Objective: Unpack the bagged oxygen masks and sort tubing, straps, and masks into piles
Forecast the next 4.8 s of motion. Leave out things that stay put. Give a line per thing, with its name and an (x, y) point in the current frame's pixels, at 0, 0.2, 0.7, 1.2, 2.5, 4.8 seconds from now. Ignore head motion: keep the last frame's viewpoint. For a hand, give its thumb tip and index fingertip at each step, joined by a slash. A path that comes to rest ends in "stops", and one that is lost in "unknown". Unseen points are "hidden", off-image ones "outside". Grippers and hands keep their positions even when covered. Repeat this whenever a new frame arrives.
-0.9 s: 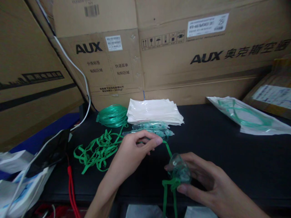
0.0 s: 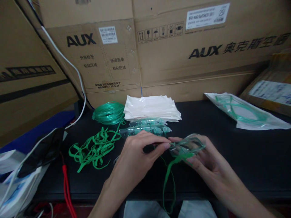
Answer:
clear green oxygen mask: (189, 147) (188, 149) (185, 158) (185, 162) (175, 161) hidden
green elastic strap: (171, 173) (171, 172) (167, 178) (165, 177) (163, 178) hidden
left hand: (168, 146)/(173, 144) (168, 147)/(173, 148) (166, 151)/(172, 152) (168, 152)/(177, 149) (174, 159)/(176, 153) (128, 139)/(130, 145)
right hand: (185, 153)/(182, 143) (185, 154)/(182, 143) (182, 161)/(179, 152) (179, 162)/(177, 155) (182, 154)/(181, 156) unknown

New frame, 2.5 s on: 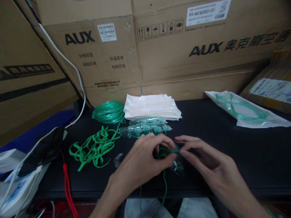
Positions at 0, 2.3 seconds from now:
left hand: (174, 157)/(176, 151) (128, 138)/(130, 143)

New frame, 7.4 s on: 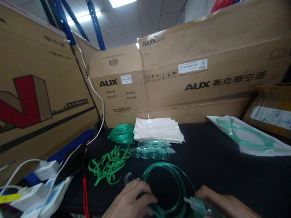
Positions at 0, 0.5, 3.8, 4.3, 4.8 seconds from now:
clear green oxygen mask: hidden (183, 190) hidden hidden (218, 183)
green elastic strap: hidden (186, 207) hidden hidden (202, 180)
coil of green tubing: (166, 188) (164, 180) (169, 180) (191, 191) (199, 189)
left hand: (149, 210)/(158, 203) (167, 213)/(168, 210) (153, 175)/(158, 176) (188, 194)/(187, 160) (192, 189)/(189, 180)

